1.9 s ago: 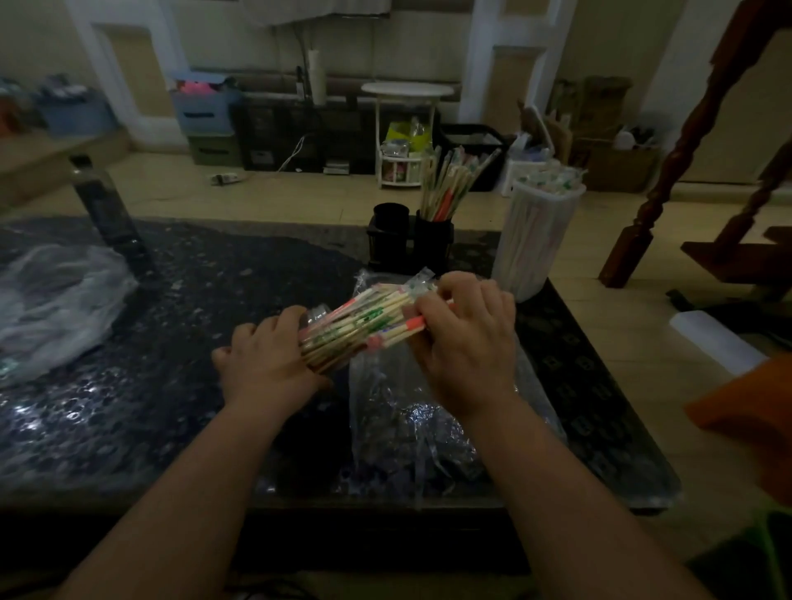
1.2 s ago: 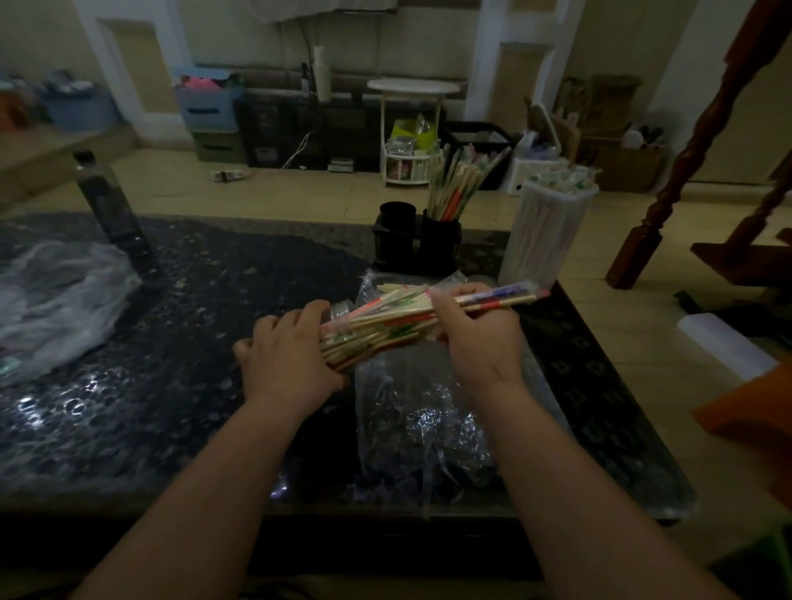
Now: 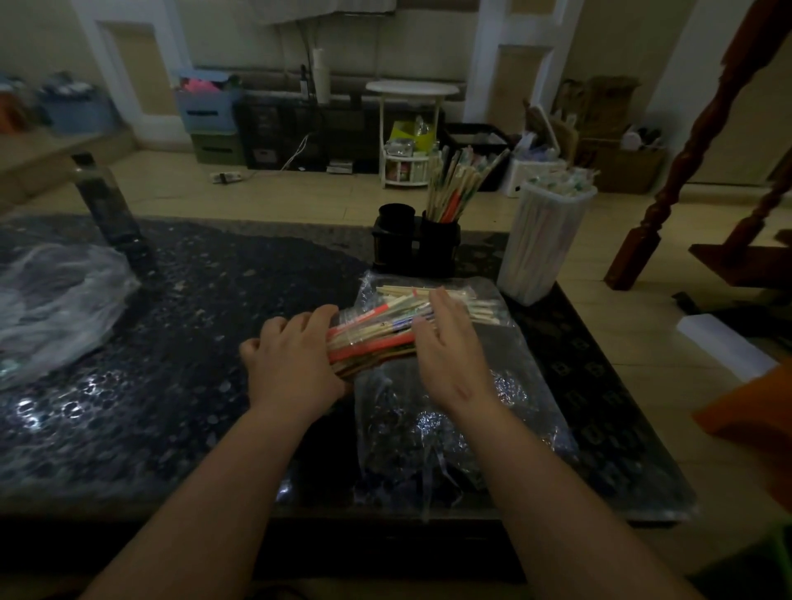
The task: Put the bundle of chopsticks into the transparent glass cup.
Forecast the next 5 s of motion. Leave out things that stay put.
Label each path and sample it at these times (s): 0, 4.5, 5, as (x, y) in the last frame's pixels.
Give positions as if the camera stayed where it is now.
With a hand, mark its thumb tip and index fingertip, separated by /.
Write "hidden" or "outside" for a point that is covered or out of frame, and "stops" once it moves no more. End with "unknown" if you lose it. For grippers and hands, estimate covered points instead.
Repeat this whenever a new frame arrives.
transparent glass cup: (330, 343) (318, 314) (316, 323)
large bundle of wrapped chopsticks: (379, 333) (369, 284) (370, 295)
clear plastic bag: (439, 408) (456, 361) (449, 370)
small bunch of wrapped chopsticks with red and green print: hidden (469, 377) (469, 399)
left hand: (352, 369)/(332, 299) (363, 339)/(310, 283) (360, 353)/(308, 292)
right hand: (422, 312)/(430, 287) (398, 367)/(399, 333) (407, 398)/(420, 395)

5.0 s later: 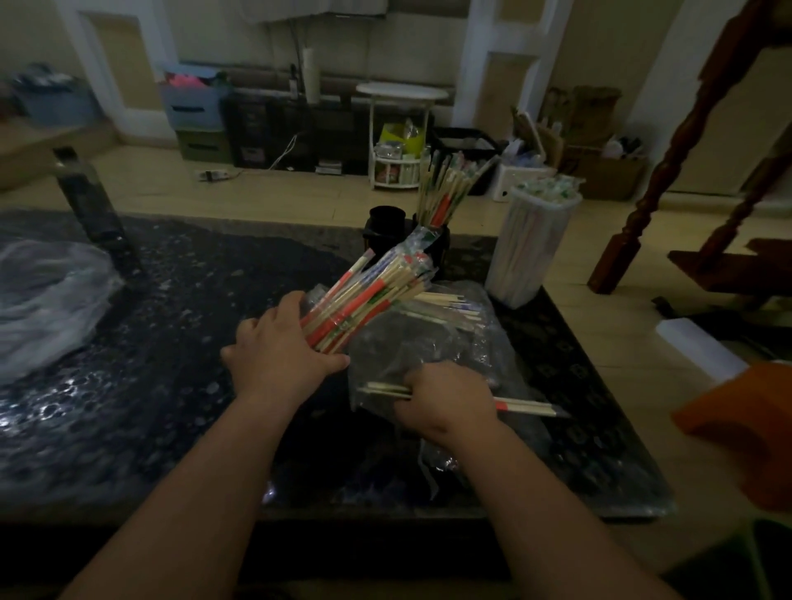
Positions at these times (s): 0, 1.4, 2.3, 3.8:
transparent glass cup: (307, 324) (302, 344) (314, 345) (304, 339)
large bundle of wrapped chopsticks: (361, 297) (350, 333) (367, 335) (359, 319)
clear plastic bag: (439, 371) (421, 402) stops
small bunch of wrapped chopsticks with red and green print: (458, 400) (434, 299) (409, 323) hidden
left hand: (351, 355)/(299, 293) (329, 380)/(295, 315) (338, 382)/(318, 309) (338, 373)/(301, 307)
right hand: (398, 399)/(410, 396) (414, 292)/(409, 285) (425, 291)/(419, 304) (419, 383)/(425, 373)

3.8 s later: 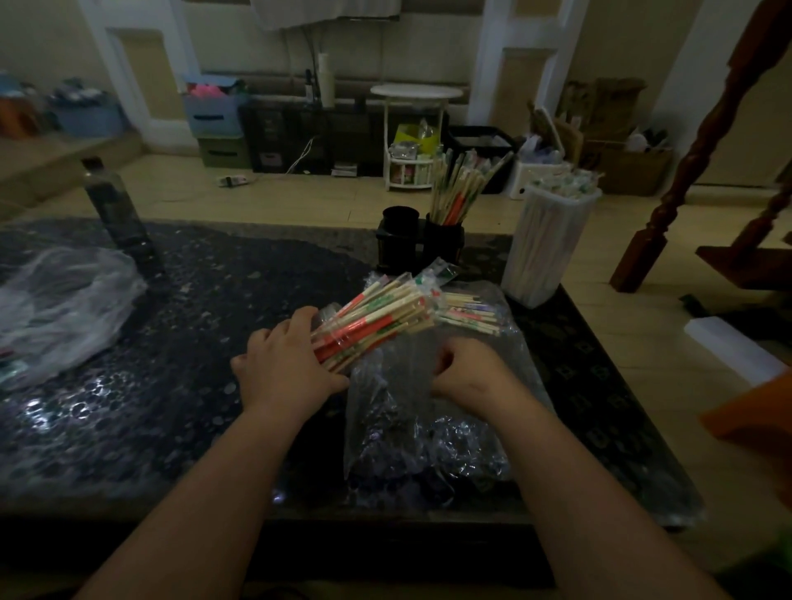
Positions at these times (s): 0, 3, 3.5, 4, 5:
transparent glass cup: (317, 340) (316, 306) (320, 316) (314, 338) (310, 351)
large bundle of wrapped chopsticks: (371, 319) (362, 277) (375, 291) (372, 310) (363, 332)
clear plastic bag: (433, 403) hidden (452, 375) (455, 380) (435, 403)
small bunch of wrapped chopsticks with green print: hidden hidden (450, 397) (479, 413) (497, 336)
left hand: (351, 374)/(313, 308) (358, 331)/(305, 280) (364, 347)/(313, 288) (359, 370)/(309, 307) (344, 387)/(307, 320)

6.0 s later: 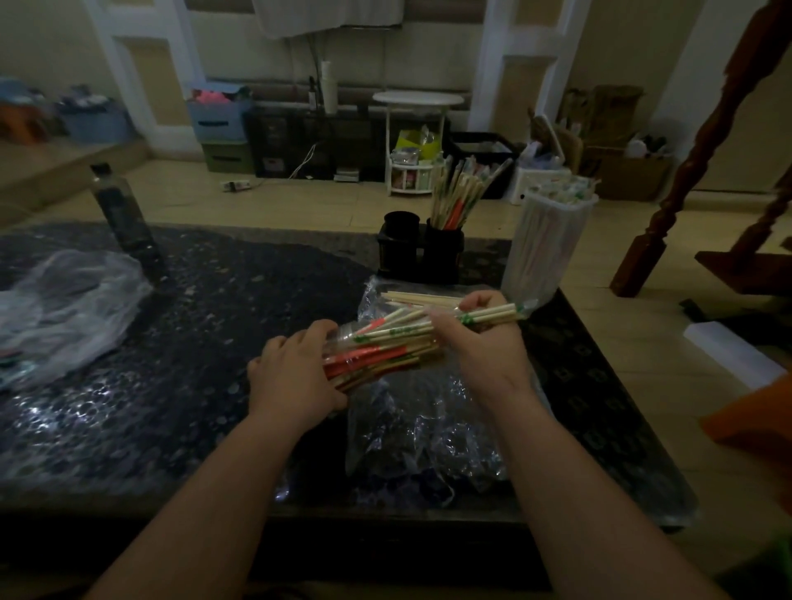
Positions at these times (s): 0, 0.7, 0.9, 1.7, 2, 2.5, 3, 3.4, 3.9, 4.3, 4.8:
transparent glass cup: (329, 358) (338, 359) (339, 362) (336, 352) (326, 342) (316, 339) (309, 334) (308, 329) (310, 318) (306, 309) (314, 307)
large bundle of wrapped chopsticks: (381, 349) (395, 360) (395, 363) (384, 345) (379, 325) (373, 315) (366, 308) (366, 307) (364, 293) (355, 283) (358, 282)
clear plastic bag: (431, 402) (431, 402) (431, 402) (431, 402) (431, 402) (431, 402) (445, 379) (452, 370) (451, 365) (446, 360) (441, 347)
small bunch of wrapped chopsticks with green print: (436, 324) (426, 331) (414, 341) (394, 332) hidden hidden hidden hidden hidden hidden hidden
left hand: (349, 394)/(333, 322) (356, 392)/(350, 315) (359, 392)/(352, 316) (358, 381)/(340, 310) (361, 375)/(325, 308) (357, 369)/(313, 305) (349, 367)/(303, 305) (348, 364)/(306, 303) (349, 350)/(306, 293) (347, 337)/(298, 288) (353, 332)/(306, 287)
right hand: (434, 314)/(454, 313) (486, 305)/(490, 307) (445, 316)/(458, 314) (430, 320)/(418, 301) (464, 320)/(454, 324) (414, 461)/(420, 399) (412, 376)/(434, 396) (417, 383)/(411, 381) (425, 343)/(418, 352) (415, 354)/(440, 326) (419, 322)/(426, 312)

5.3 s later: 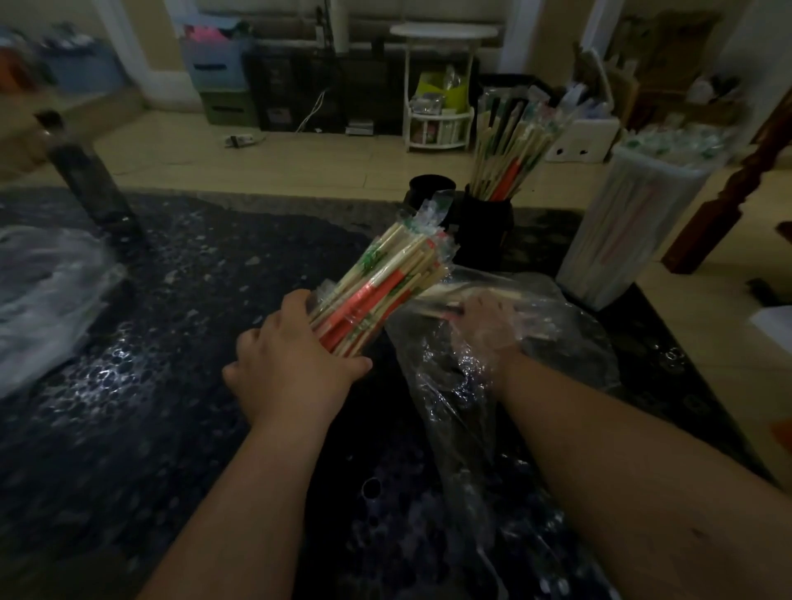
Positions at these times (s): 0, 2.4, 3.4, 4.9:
transparent glass cup: (314, 320) (308, 340) (318, 388) (345, 389)
large bundle of wrapped chopsticks: (376, 285) (385, 296) (409, 342) (430, 357)
clear plastic bag: (489, 369) (532, 425) (563, 596) (563, 596)
small bunch of wrapped chopsticks with red print: (485, 314) (487, 432) (638, 461) (474, 366)
left hand: (371, 357)/(306, 294) (377, 384)/(303, 307) (382, 440)/(313, 340) (383, 427)/(338, 318)
right hand: (448, 320)/(456, 314) (469, 440)/(467, 395) (535, 457)/(578, 481) (558, 327)/(580, 318)

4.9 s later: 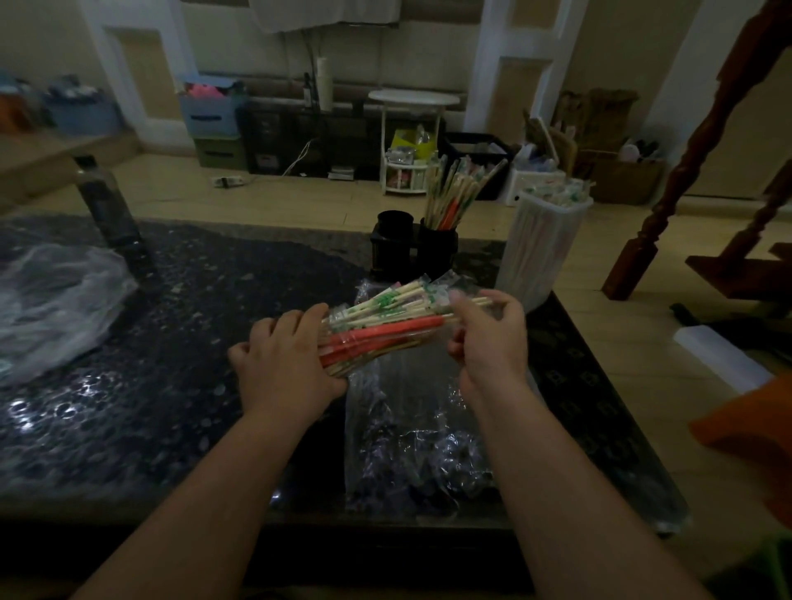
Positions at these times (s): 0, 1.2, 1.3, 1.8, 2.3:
transparent glass cup: (323, 344) (318, 339) (319, 339) (312, 333) (309, 328)
large bundle of wrapped chopsticks: (381, 323) (374, 315) (375, 315) (368, 308) (363, 301)
clear plastic bag: (424, 408) (424, 408) (438, 395) (446, 392) (457, 380)
left hand: (349, 371)/(319, 296) (355, 370)/(312, 302) (357, 370)/(313, 301) (353, 364)/(303, 299) (351, 359)/(300, 296)
right hand: (457, 295)/(474, 292) (432, 471)/(442, 452) (430, 467)/(445, 443) (410, 391)/(422, 420) (411, 390)/(418, 389)

